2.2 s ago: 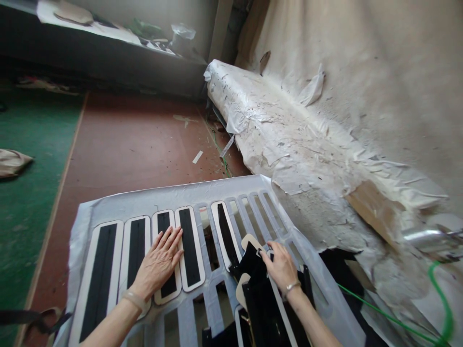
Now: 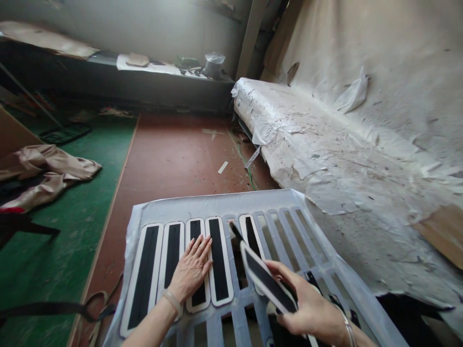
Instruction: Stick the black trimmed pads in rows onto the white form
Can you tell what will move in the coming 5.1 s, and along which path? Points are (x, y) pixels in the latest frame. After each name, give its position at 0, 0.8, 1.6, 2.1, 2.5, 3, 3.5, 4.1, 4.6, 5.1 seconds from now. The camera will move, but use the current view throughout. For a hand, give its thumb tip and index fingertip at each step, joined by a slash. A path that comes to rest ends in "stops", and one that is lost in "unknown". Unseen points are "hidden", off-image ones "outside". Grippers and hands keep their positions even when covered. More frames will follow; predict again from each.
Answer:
black pad with white trim: (268, 281) (265, 267) (244, 247) (237, 253) (234, 252) (236, 248) (241, 255) (239, 255) stops
black pad with white trim: (252, 241) (252, 241) (252, 241) (252, 241) (252, 241) (252, 241) (261, 249) stops
right hand: (286, 320)/(262, 265) (257, 261)/(254, 267) (239, 249)/(236, 253) (241, 255)/(243, 240) (232, 262)/(239, 246) (236, 263)/(240, 247) (259, 270)/(264, 245) (263, 290)/(258, 250) (268, 296)/(259, 254) (266, 298)/(257, 259)

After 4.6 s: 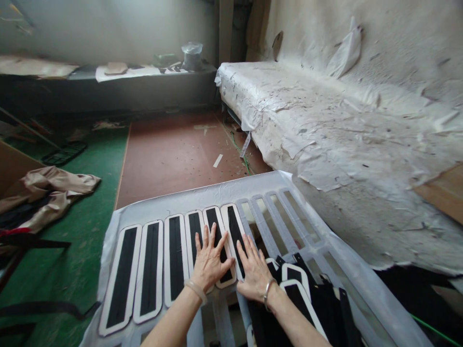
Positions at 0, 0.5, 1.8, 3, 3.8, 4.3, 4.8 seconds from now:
black pad with white trim: (302, 310) (302, 310) (302, 310) (329, 270) (267, 226) (255, 227) (257, 230)
left hand: (230, 258)/(228, 231) (231, 258)/(227, 231) (230, 259)/(227, 231) (234, 253)/(235, 232) (233, 252)/(235, 232) (238, 247)/(241, 229) (246, 237)/(253, 223)
right hand: (244, 283)/(238, 243) (243, 286)/(236, 247) (244, 286)/(234, 253) (324, 280)/(341, 248) (261, 229)/(271, 213) (254, 227)/(260, 212) (258, 239)/(259, 225)

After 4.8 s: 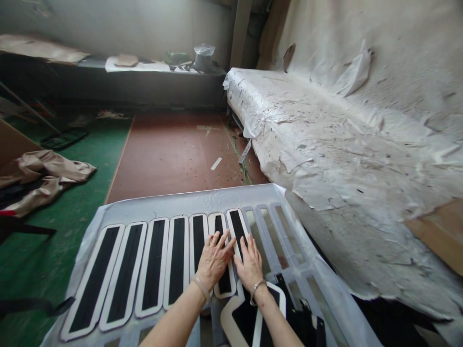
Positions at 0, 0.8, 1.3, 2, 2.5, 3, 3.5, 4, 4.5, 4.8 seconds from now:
black pad with white trim: (270, 316) (279, 337) (290, 337) hidden hidden hidden hidden hidden hidden hidden
left hand: (229, 252)/(237, 238) (232, 254)/(239, 240) (233, 254)/(239, 240) (233, 254)/(239, 240) (231, 255)/(239, 239) (223, 254)/(234, 239) (216, 253)/(225, 239) (220, 264)/(225, 239) (220, 314)/(221, 255) (221, 312)/(220, 255)
right hand: (241, 256)/(244, 240) (256, 295)/(257, 281) (266, 301)/(260, 291) (250, 282)/(250, 267) (246, 275)/(250, 255) (226, 299)/(218, 284) (233, 303)/(221, 294) (239, 279)/(238, 267) (249, 255)/(254, 259) (248, 253)/(254, 257)

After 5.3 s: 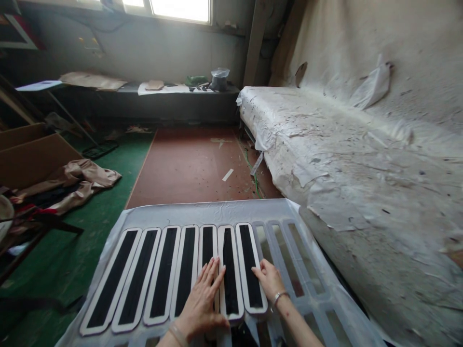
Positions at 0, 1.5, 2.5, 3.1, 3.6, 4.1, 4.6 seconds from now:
left hand: (225, 330)/(226, 268) (225, 331)/(225, 266) (229, 291)/(232, 269) (232, 289)/(238, 263) (235, 284)/(241, 259) (236, 285)/(244, 260) (248, 284)/(248, 257)
right hand: (256, 267)/(262, 274) (225, 226)/(227, 227) (247, 235)/(250, 228) (257, 275)/(256, 252) (253, 252)/(253, 256) (252, 254)/(254, 258) (248, 248)/(254, 255)

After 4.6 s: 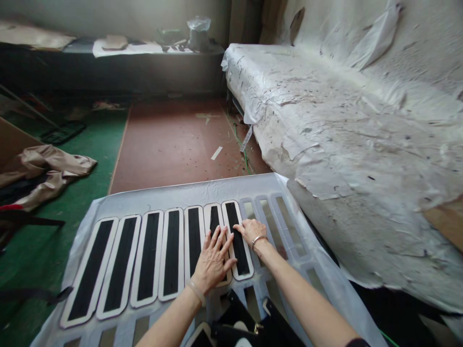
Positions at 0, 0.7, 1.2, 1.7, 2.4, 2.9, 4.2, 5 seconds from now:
black pad with white trim: hidden outside outside (354, 343) (305, 320) (299, 258) (263, 232) (256, 234)
left hand: (235, 259)/(234, 235) (235, 259)/(243, 243) unknown
right hand: (234, 225)/(242, 231) outside unknown

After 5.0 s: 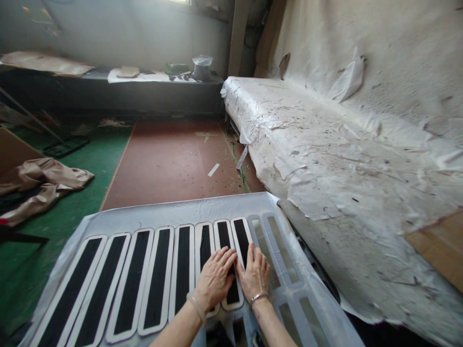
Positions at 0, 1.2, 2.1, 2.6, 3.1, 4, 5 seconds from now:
black pad with white trim: hidden hidden outside outside outside (319, 260) (299, 253)
left hand: (228, 277)/(238, 256) (233, 272)/(241, 252) (250, 281)/(249, 257) (251, 285)/(248, 258) stops
right hand: (241, 259)/(252, 244) (257, 269)/(255, 265) (253, 260)/(260, 273) outside outside (302, 263)/(329, 246) (289, 255)/(305, 242)

